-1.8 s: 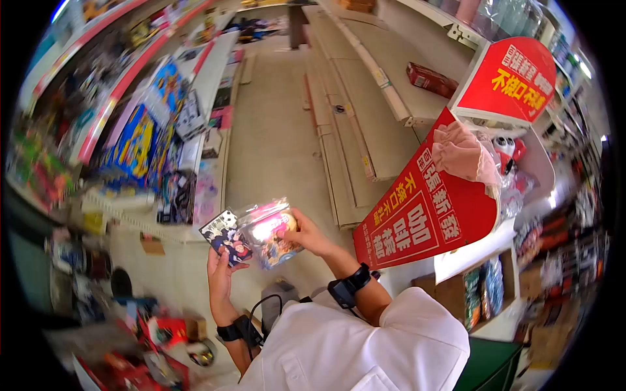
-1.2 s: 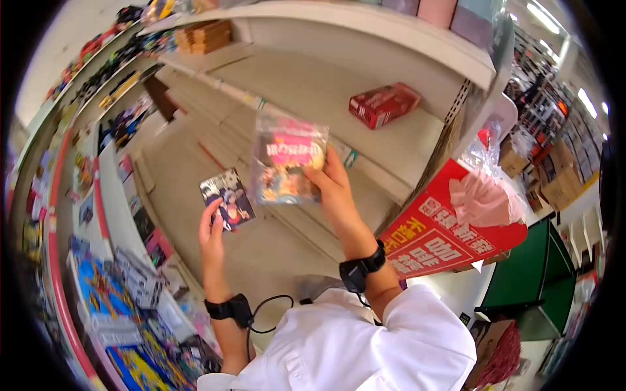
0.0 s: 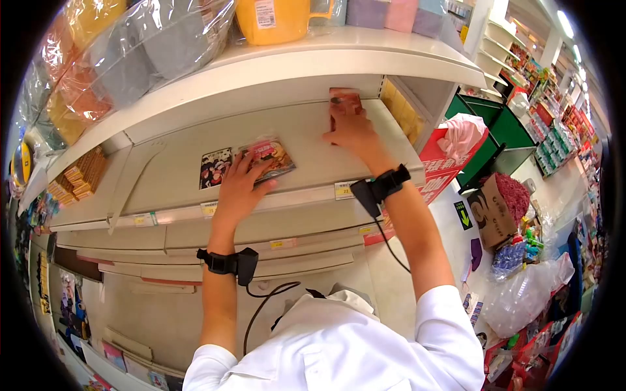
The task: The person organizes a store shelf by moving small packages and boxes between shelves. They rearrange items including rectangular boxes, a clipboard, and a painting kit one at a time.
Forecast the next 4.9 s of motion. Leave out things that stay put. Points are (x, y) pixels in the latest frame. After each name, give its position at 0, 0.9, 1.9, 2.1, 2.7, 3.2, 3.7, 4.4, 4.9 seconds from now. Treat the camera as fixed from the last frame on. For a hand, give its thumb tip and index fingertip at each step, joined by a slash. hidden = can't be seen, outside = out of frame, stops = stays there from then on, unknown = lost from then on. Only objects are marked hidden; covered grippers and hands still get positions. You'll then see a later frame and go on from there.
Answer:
red rectangular box: (345, 109) (378, 109) (383, 111) stops
left hand: (272, 183)/(266, 162) (246, 194)/(249, 179) (127, 340)/(125, 335) (103, 300)/(103, 297) (73, 214)/(70, 201) (78, 211)/(75, 196) (81, 208)/(76, 193) (82, 204)/(81, 196) (73, 200)/(69, 188)
right hand: (331, 135)/(336, 109) (378, 133)/(368, 103) (115, 298)/(107, 286) (77, 270)/(72, 257) (69, 154)/(78, 146) (81, 153)/(85, 151) (84, 146)/(89, 146) (85, 194)/(90, 185) (82, 182)/(86, 172)

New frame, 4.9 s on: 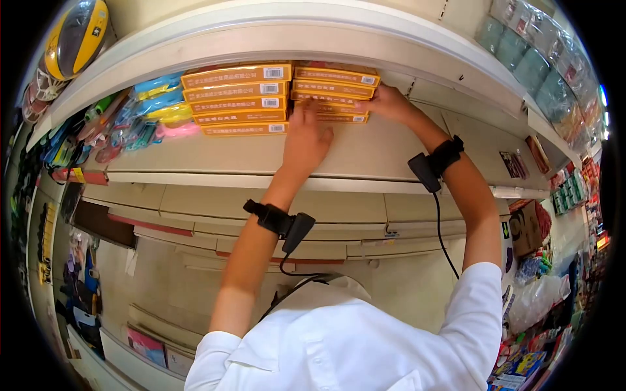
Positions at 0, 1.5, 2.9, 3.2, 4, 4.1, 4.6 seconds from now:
long beige shelf bracket: (461, 162) (461, 162) (508, 149) (495, 149) (473, 164) (474, 165) (465, 164)
left hand: (330, 128)/(315, 101) (323, 164)/(328, 145) (452, 208)/(452, 205) (488, 174)/(489, 158) (481, 176)/(474, 162) (482, 176)/(473, 163) (521, 176)/(513, 162)
right hand: (358, 106)/(358, 94) (407, 175)/(419, 153) (542, 184)/(539, 180) (536, 171)/(533, 168) (503, 175)/(502, 166) (503, 178)/(503, 167) (526, 170)/(529, 159)

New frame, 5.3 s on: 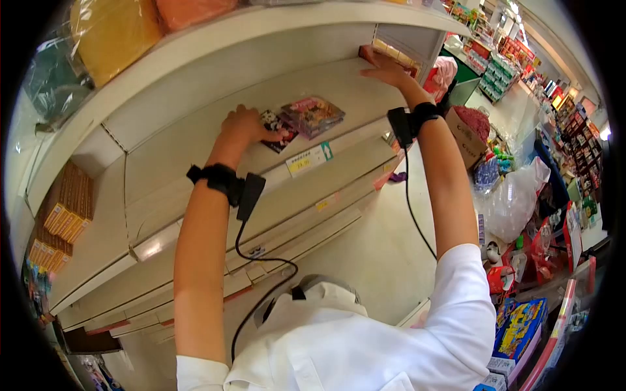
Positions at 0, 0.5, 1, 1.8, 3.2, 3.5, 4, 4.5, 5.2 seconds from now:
dark illustrated card booklet: (276, 131) (279, 133) (267, 133) (267, 133) (267, 133) (267, 133) (267, 133) (267, 133) (244, 152)
clear plastic packet with pink label: (313, 115) (313, 115) (313, 115) (313, 115) (313, 115) (313, 115) (313, 115) (313, 115) (253, 136)
red rectangular box: (389, 59) (389, 62) (300, 49) (99, 209) (111, 161) (114, 156) (105, 161) stops
left hand: (280, 142)/(251, 119) (270, 137)/(253, 117) (145, 196)/(128, 176) (93, 253)/(83, 241) (111, 241)/(99, 226) (111, 243)/(99, 228) (114, 242)/(103, 226) (165, 202)/(162, 181) (214, 191)/(206, 174)
right hand: (358, 75)/(370, 57) (402, 69)/(415, 63) (318, 50)/(326, 40) (100, 242)/(95, 215) (118, 161)/(125, 147) (122, 156)/(130, 145) (136, 162)/(150, 135) (287, 123)/(310, 110) (244, 144)/(251, 130)

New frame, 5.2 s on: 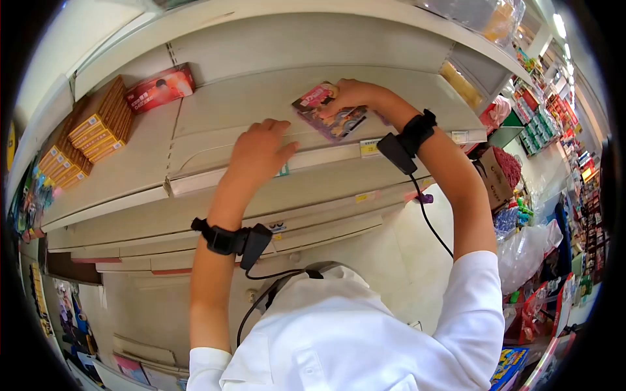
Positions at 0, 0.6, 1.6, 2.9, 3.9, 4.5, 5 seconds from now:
dark illustrated card booklet: (321, 121) (370, 112) hidden hidden hidden hidden hidden
clear plastic packet with pink label: (330, 110) (382, 105) (165, 333) (168, 351) outside outside outside
left hand: (291, 145)/(286, 127) (307, 153)/(306, 137) (156, 347)/(163, 326) (169, 356)/(155, 354) outside outside outside
right hand: (324, 114)/(331, 104) (385, 108)/(392, 108) (170, 334)/(161, 312) (174, 355)/(167, 342) outside outside outside

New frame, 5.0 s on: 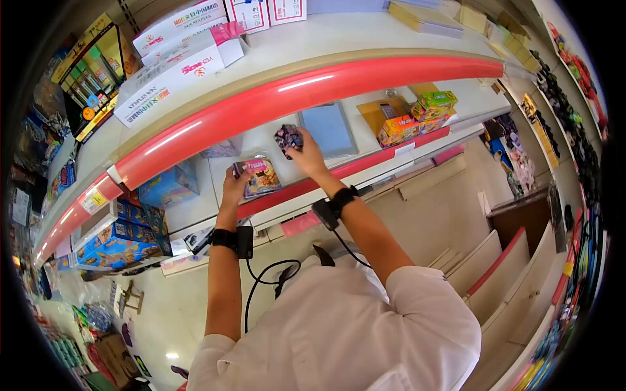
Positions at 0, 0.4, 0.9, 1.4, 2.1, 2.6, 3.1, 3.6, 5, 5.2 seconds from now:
clear plastic packet with pink label: (257, 176) (283, 155) (294, 160) stops
small dark card box: (289, 140) (327, 131) (319, 150) (287, 154) (242, 171) (205, 191) stops
shiny purple box: (221, 149) (221, 149) (221, 149) (221, 149) (221, 149) (213, 139) (211, 142) (213, 140) (218, 192) (218, 193)
left hand: (248, 170)/(238, 166) (277, 153)/(264, 145) (295, 145)/(301, 140) (284, 167)/(276, 150) (168, 204)/(158, 196) (176, 202)/(160, 181) (174, 205)/(159, 180) unknown
right hand: (285, 150)/(298, 128) (336, 135)/(332, 121) (322, 131)/(312, 132) (292, 148)/(276, 134) (246, 163)/(242, 127) (219, 138)/(211, 111) (212, 119)/(217, 102) (200, 121)/(198, 100) (196, 185)/(195, 169) (194, 189)/(192, 173)

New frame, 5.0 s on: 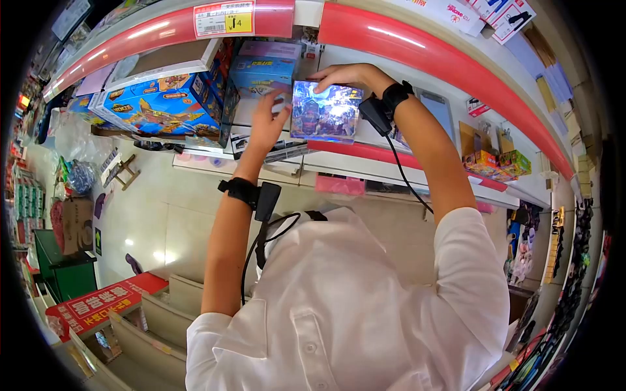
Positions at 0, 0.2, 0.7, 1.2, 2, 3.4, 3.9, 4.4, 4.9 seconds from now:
shiny purple box: (326, 112) (326, 114) (324, 120) (332, 110) (334, 55) (347, 60) (347, 60) hidden hidden
light blue box: (262, 75) (262, 75) (262, 75) (262, 75) (262, 75) (289, 124) (286, 135) (327, 100) (342, 81)
pink cartoon box: (268, 50) (268, 50) (268, 50) (268, 50) (268, 50) (268, 63) (282, 79) (343, 71) hidden
left hand: (291, 108)/(281, 91) (304, 117)/(296, 103) (306, 124)/(302, 107) (288, 136)/(282, 112) (283, 144)/(277, 127) (267, 141)/(264, 112) (267, 147)/(263, 121) (312, 112)/(314, 80) (340, 85)/(327, 54)
right hand: (316, 92)/(312, 78) (314, 95)/(309, 79) (351, 91)/(351, 70) (345, 117)/(335, 79) (342, 59)/(352, 37) (283, 74)/(281, 41) (303, 84)/(295, 57) (369, 72)/(370, 56) (372, 94)/(388, 63)

